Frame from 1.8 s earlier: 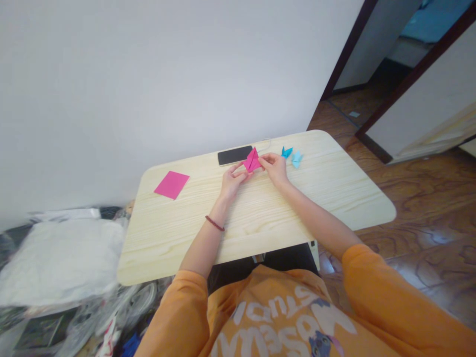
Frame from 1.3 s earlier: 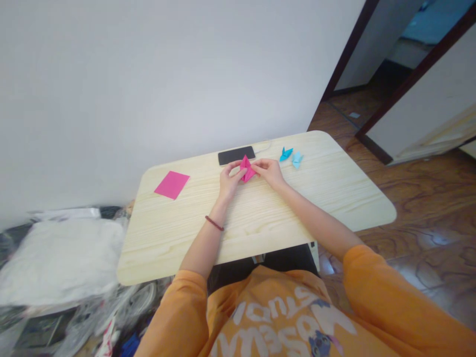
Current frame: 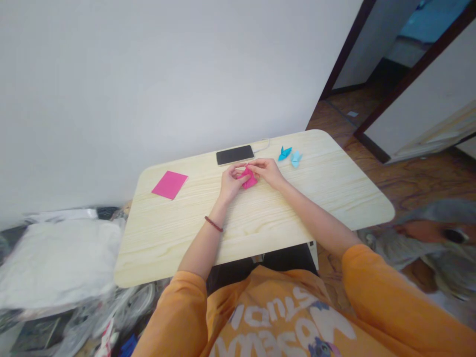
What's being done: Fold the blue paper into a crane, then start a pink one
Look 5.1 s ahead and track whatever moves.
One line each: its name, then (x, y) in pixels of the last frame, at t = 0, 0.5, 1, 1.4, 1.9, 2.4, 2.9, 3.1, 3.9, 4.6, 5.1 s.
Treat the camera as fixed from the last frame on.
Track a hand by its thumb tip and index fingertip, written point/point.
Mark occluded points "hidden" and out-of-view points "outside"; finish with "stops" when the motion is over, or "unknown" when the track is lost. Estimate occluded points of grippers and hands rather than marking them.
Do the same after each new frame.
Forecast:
partly folded pink paper crane: (248, 178) (249, 180) (250, 181) (250, 182) (249, 181) (248, 179) (245, 175) (244, 174) (244, 179) (245, 187) (246, 175)
left hand: (252, 175)/(246, 165) (255, 177)/(248, 169) (255, 179)/(249, 171) (255, 182)/(250, 174) (253, 181)/(239, 175) (252, 177)/(238, 174) (248, 173)/(235, 172) (247, 171)/(233, 171) (247, 178)/(233, 172) (249, 189)/(241, 179) (248, 172)/(237, 171)
right hand: (246, 167)/(247, 167) (246, 171)/(248, 169) (247, 171)/(250, 171) (247, 169)/(254, 171) (247, 164)/(255, 170) (247, 167)/(252, 170) (247, 170)/(250, 171) (246, 173)/(250, 174) (247, 178)/(250, 180) (250, 168)/(253, 170) (245, 174)/(250, 172)

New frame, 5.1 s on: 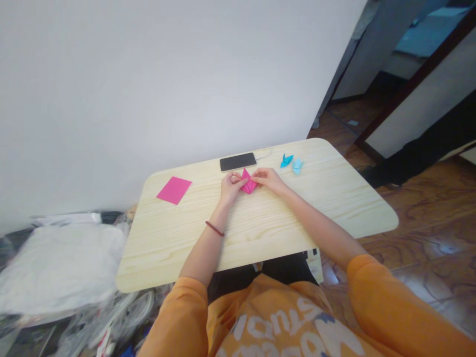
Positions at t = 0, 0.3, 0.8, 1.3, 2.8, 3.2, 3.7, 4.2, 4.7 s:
left hand: (251, 179)/(240, 178) (250, 178)/(240, 173) (249, 177)/(238, 175) (252, 179)/(243, 175) (249, 175)/(244, 176) (252, 177)/(244, 176) (246, 175)/(238, 174) (243, 176)/(247, 171) (243, 175)/(246, 171)
right hand: (248, 180)/(253, 179) (249, 179)/(253, 177) (251, 175)/(255, 172) (251, 176)/(257, 170) (249, 179)/(254, 175) (252, 177)/(255, 173) (252, 177)/(253, 175) (253, 178)/(252, 172) (253, 179)/(251, 171)

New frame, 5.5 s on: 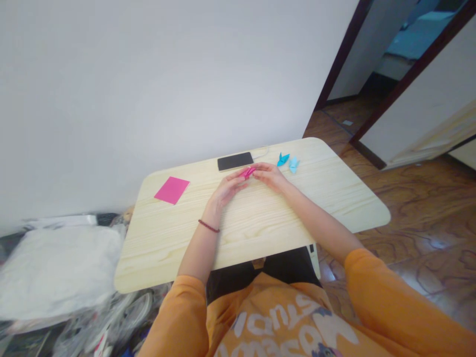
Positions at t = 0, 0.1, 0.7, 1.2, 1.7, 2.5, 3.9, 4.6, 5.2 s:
partly folded pink paper crane: (247, 173) (249, 172) (251, 176) (250, 183) (246, 184) (247, 181) (247, 177) (247, 182) (247, 182)
left hand: (248, 178)/(249, 168) (250, 181)/(249, 167) (248, 173)/(242, 165) (248, 178)/(247, 179) (245, 175)/(243, 177) (244, 172)/(247, 174) (251, 176)/(248, 174) stops
right hand: (253, 174)/(251, 166) (255, 174)/(252, 166) (256, 171)/(252, 170) (255, 175)/(252, 178) (247, 179)/(247, 181) (247, 177)/(251, 173) stops

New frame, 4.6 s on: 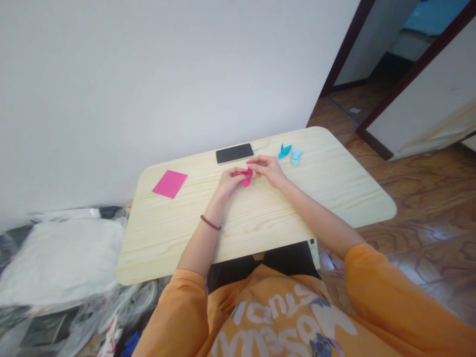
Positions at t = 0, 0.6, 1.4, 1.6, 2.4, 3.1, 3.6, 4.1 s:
right hand: (247, 166)/(248, 164) (247, 164)/(250, 165) (249, 162)/(250, 165) (248, 164)/(250, 165) (250, 159)/(255, 167) (247, 165)/(251, 171) (246, 169)/(252, 172) (244, 173)/(250, 174)

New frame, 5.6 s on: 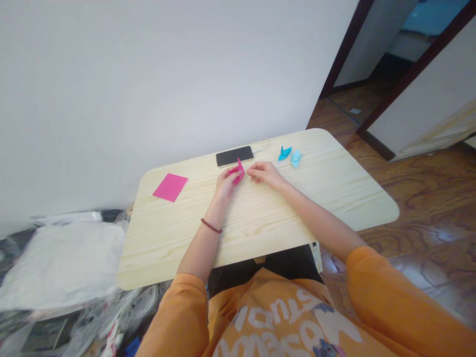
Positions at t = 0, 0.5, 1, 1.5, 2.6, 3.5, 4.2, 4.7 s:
partly folded pink paper crane: (239, 173) (244, 168) (246, 174) (249, 176) stops
left hand: (243, 171)/(239, 168) (241, 169)/(243, 164) (242, 168)/(242, 168) (245, 172)/(243, 170) (247, 171)/(246, 168) (249, 171)/(249, 170) stops
right hand: (245, 171)/(249, 173) (244, 171)/(248, 168) (248, 171)/(247, 169) (246, 172)/(248, 169) (252, 168)/(252, 164) stops

